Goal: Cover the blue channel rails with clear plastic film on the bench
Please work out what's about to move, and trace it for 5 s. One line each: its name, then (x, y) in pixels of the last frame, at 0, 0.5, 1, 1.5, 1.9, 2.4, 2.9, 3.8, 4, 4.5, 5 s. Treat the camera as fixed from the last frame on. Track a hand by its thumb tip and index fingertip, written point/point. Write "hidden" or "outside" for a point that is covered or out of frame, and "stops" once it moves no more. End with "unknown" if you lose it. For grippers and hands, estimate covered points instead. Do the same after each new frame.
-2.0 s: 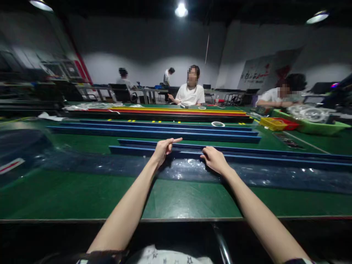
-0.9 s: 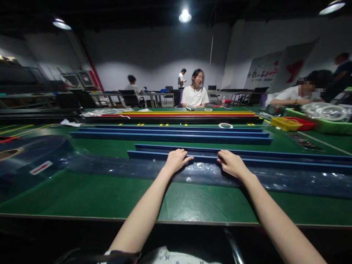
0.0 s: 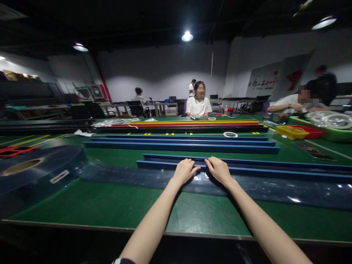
blue channel rail: (246, 166) (245, 168) (247, 167) (244, 167) (244, 169) (247, 168) (247, 169) (249, 167) (244, 168) (237, 165) (222, 166)
left hand: (200, 168)/(194, 168) (188, 168)/(184, 166) (188, 168)/(183, 167) (189, 168)/(183, 167) (188, 166)/(183, 168) (179, 161)/(176, 167) (164, 160)/(162, 164) (194, 169)/(191, 158) (192, 169)/(189, 157) (184, 166)/(183, 156) (151, 166)/(150, 155)
right hand: (206, 159)/(207, 165) (212, 155)/(213, 162) (211, 157)/(213, 163) (194, 159)/(198, 164) (198, 160)/(202, 165) (200, 163)/(207, 170) (210, 161)/(216, 168) (217, 156)/(219, 161) (207, 158)/(212, 162) (210, 160)/(212, 158) (207, 167)/(212, 158)

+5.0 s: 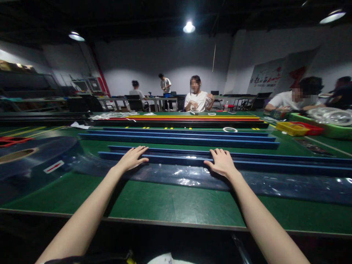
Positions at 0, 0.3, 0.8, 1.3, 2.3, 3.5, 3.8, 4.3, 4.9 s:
blue channel rail: (221, 160) (214, 159) (210, 158) (203, 155) (195, 154) (186, 118) (185, 125) (185, 126) (184, 129)
left hand: (148, 159)/(148, 148) (171, 162)/(172, 150) (181, 160)/(181, 149) (167, 155)/(168, 146) (166, 159)/(163, 146) (165, 123)/(162, 115) (165, 129)/(163, 122) (166, 130)/(164, 123) (165, 132)/(163, 126)
right hand: (206, 161)/(211, 152) (197, 160)/(204, 151) (198, 161)/(202, 150) (207, 159)/(212, 148) (213, 160)/(214, 147) (197, 123)/(198, 116) (196, 130)/(196, 124) (196, 131)/(196, 125) (195, 133)/(195, 128)

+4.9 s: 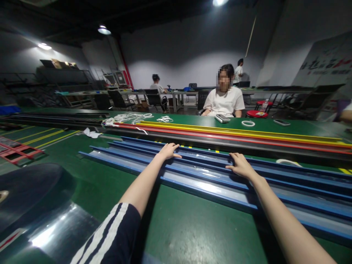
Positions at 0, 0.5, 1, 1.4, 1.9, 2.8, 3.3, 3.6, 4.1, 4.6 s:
blue channel rail: (192, 183) (192, 183) (193, 184) (200, 192) (202, 196) (209, 211) (213, 222) (216, 253) outside outside
left hand: (181, 157)/(179, 145) (180, 158)/(178, 146) (177, 161)/(177, 153) (192, 190)/(191, 180) (193, 188)/(190, 183) (205, 199)/(198, 195) (214, 216)/(214, 204) (199, 229)/(202, 215) outside/(170, 247) (168, 263)/(167, 251)
right hand: (227, 165)/(227, 154) (225, 166)/(226, 155) (220, 174)/(224, 163) (240, 200)/(240, 187) (258, 193)/(256, 189) (273, 221)/(271, 218) (300, 235)/(296, 226) (311, 253)/(310, 233) outside outside

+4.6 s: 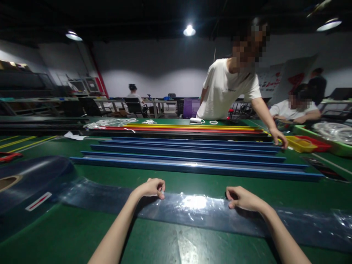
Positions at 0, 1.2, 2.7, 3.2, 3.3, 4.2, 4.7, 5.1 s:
blue channel rail: (191, 166) (191, 166) (187, 163) (183, 163) (180, 162) (160, 162) stops
clear plastic film strip: (195, 209) (193, 175) (188, 164) (191, 166) (188, 165) (173, 165) (170, 165) (168, 165)
left hand: (163, 198)/(162, 193) (157, 159)/(160, 157) (154, 156)/(151, 154) (186, 175)/(189, 156) (183, 174)/(187, 157) (157, 170)/(163, 158) (187, 182)/(191, 161) (202, 176)/(206, 162)
right hand: (230, 206)/(232, 202) (232, 167)/(227, 162) (211, 173)/(205, 159) (204, 173)/(198, 160) (198, 173)/(193, 160) (212, 175)/(210, 161) (214, 175)/(211, 162) (225, 175)/(219, 162)

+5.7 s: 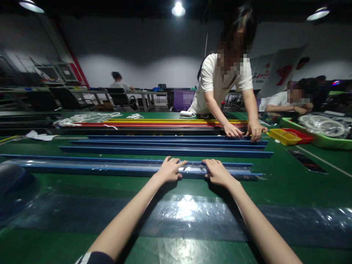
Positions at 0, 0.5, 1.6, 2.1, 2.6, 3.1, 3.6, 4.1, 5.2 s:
blue channel rail: (128, 167) (117, 167) (120, 166) (114, 166) (109, 166) (111, 166) (113, 167) (116, 169) (115, 171)
clear plastic film strip: (142, 167) (133, 167) (133, 166) (126, 166) (122, 166) (123, 167) (125, 166) (129, 168) (129, 169)
left hand: (181, 176)/(187, 162) (170, 175)/(177, 161) (197, 177)/(200, 162) (187, 177)/(190, 161) (181, 175)/(183, 161) (197, 183)/(198, 168) (204, 178)/(205, 172) (203, 178)/(205, 171) (207, 179)/(209, 171)
right hand: (208, 174)/(202, 163) (206, 176)/(202, 162) (216, 174)/(207, 164) (205, 174)/(198, 163) (220, 174)/(215, 163) (221, 176)/(217, 171) (231, 179)/(228, 172) (232, 177)/(226, 171) (235, 176)/(229, 172)

